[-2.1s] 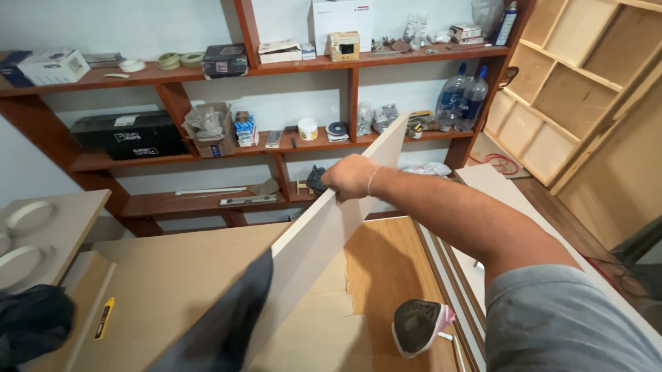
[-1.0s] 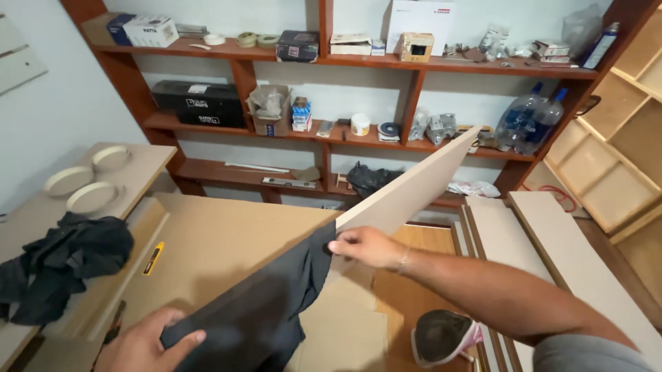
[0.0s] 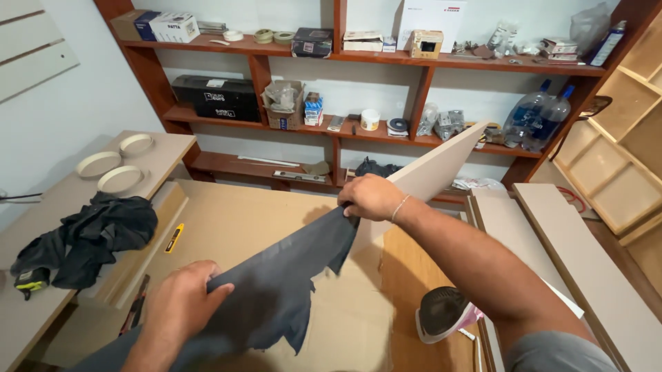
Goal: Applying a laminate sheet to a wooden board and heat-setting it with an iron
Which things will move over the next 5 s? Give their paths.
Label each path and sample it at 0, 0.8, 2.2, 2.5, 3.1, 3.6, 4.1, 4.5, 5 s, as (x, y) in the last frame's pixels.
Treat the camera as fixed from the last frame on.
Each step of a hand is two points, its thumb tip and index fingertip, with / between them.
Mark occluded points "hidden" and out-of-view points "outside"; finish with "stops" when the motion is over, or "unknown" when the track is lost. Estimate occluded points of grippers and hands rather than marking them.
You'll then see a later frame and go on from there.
dark gray cloth sheet: (264, 289) (275, 283) (238, 295) (232, 302) (230, 303) (229, 300) (224, 306) (221, 309) (193, 318)
pink and white clothes iron: (446, 313) (446, 313) (402, 278) (343, 204) (321, 203) (326, 195) stops
left hand: (230, 287)/(213, 288) (306, 233)/(298, 228) (216, 287)/(200, 287) (206, 294)/(189, 298) (205, 293)/(188, 297) (205, 291)/(187, 293) (205, 290)/(190, 288) (203, 291)/(189, 289) (161, 314)/(152, 310)
right hand: (346, 213)/(343, 207) (428, 247)/(431, 234) (407, 276)/(412, 268) (332, 193)/(358, 186) (295, 203)/(324, 183) (291, 186)/(317, 178) (301, 176)/(328, 175) (307, 168)/(328, 173) (305, 169)/(325, 170)

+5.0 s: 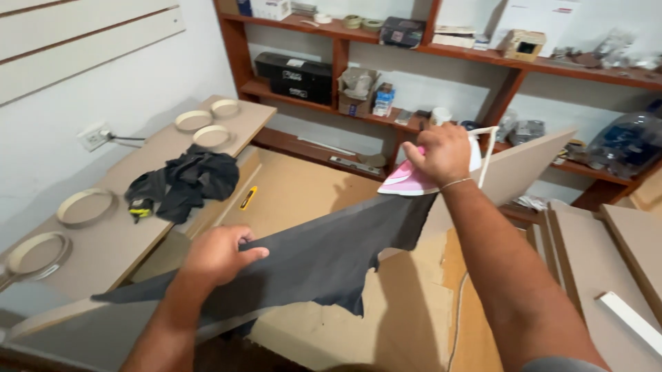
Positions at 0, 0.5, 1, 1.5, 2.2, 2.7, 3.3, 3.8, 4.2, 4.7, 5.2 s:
dark gray cloth sheet: (295, 258) (287, 267) (287, 266) (290, 261) (285, 267) (282, 266) (282, 271) (280, 277) (280, 276) (286, 268) (279, 266)
pink and white clothes iron: (422, 172) (422, 171) (424, 172) (423, 175) (391, 187) (365, 193) (329, 206) (284, 223) (281, 225) (347, 199) (354, 199)
left hand: (263, 250)/(253, 246) (240, 261)/(225, 257) (235, 261)/(217, 258) (233, 264)/(220, 262) (229, 263)/(217, 261) (226, 263)/(218, 260) (230, 265)/(224, 251) (229, 265)/(222, 244) (227, 263)/(221, 251) (226, 260)/(218, 259) (226, 258)/(217, 254)
right hand: (405, 145)/(422, 149) (405, 143)/(425, 149) (408, 144)/(427, 149) (408, 146)/(425, 152) (375, 157)/(397, 165) (345, 163)/(370, 170) (306, 174)/(331, 179) (257, 193)/(284, 193) (250, 201)/(280, 196) (322, 177)/(347, 173) (333, 171)/(361, 173)

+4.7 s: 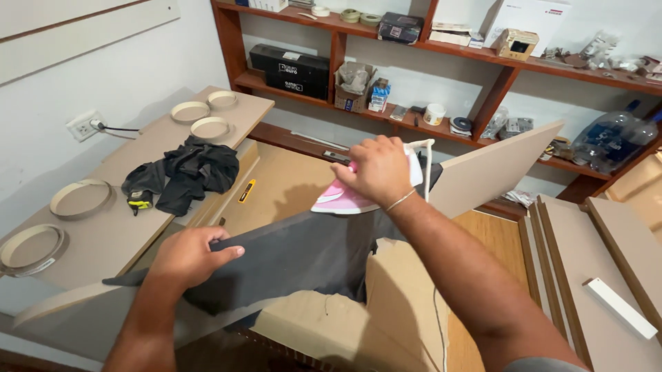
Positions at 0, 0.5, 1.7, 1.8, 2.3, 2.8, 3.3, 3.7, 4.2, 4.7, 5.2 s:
dark gray cloth sheet: (295, 258) (288, 257) (290, 249) (291, 250) (291, 248) (285, 251) (282, 255) (279, 257) (280, 257) (275, 257) (285, 253)
pink and white clothes iron: (357, 190) (364, 189) (408, 169) (407, 169) (423, 166) stops
left hand: (237, 250)/(228, 250) (238, 248)/(226, 245) (235, 258)/(219, 253) (235, 258)/(217, 250) (229, 251)/(219, 247) (156, 257)/(141, 256) (156, 287)/(152, 294) (155, 287)/(164, 298) (170, 280)/(175, 291) (136, 293)/(139, 303) (242, 249)/(223, 235)
right hand: (333, 168)/(357, 164) (345, 162)/(371, 164) (387, 143)/(408, 150) (387, 146)/(407, 150) (403, 142)/(422, 148) (402, 142)/(418, 145) (400, 141)/(418, 144) (402, 142)/(419, 145) stops

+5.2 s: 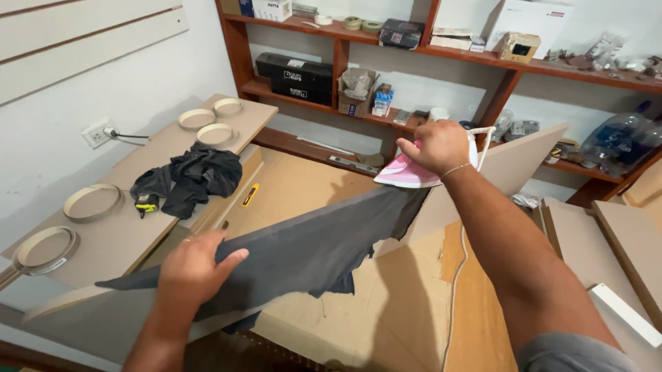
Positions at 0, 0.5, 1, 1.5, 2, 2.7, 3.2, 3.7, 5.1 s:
pink and white clothes iron: (418, 165) (400, 171) (419, 169) (417, 168) (398, 179) (412, 170) stops
left hand: (241, 248)/(224, 235) (238, 250)/(216, 251) (235, 251)/(213, 257) (237, 250)/(215, 251) (236, 249)/(216, 250) (238, 249)/(217, 247) (234, 252)/(216, 244) (227, 258)/(206, 239) (228, 259)/(207, 250)
right hand: (402, 140)/(420, 145) (380, 147)/(401, 152) (400, 147)/(418, 150) (397, 147)/(418, 153) (377, 156)/(398, 157) (396, 144)/(411, 147) stops

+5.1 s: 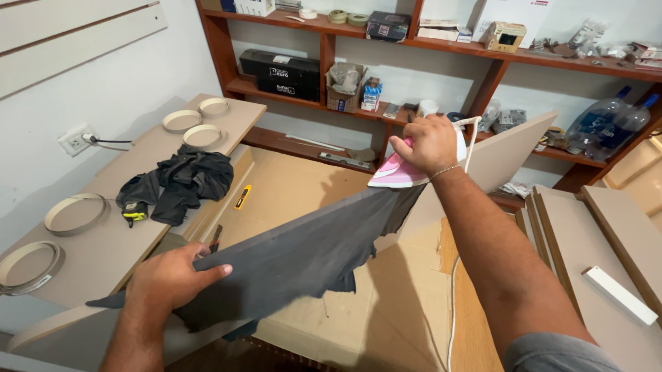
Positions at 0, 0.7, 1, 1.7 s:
pink and white clothes iron: (410, 165) (410, 164) (398, 170) (369, 182)
right hand: (394, 138)/(408, 143) (393, 139)/(409, 143) (379, 145)/(398, 150) (347, 154)/(372, 160)

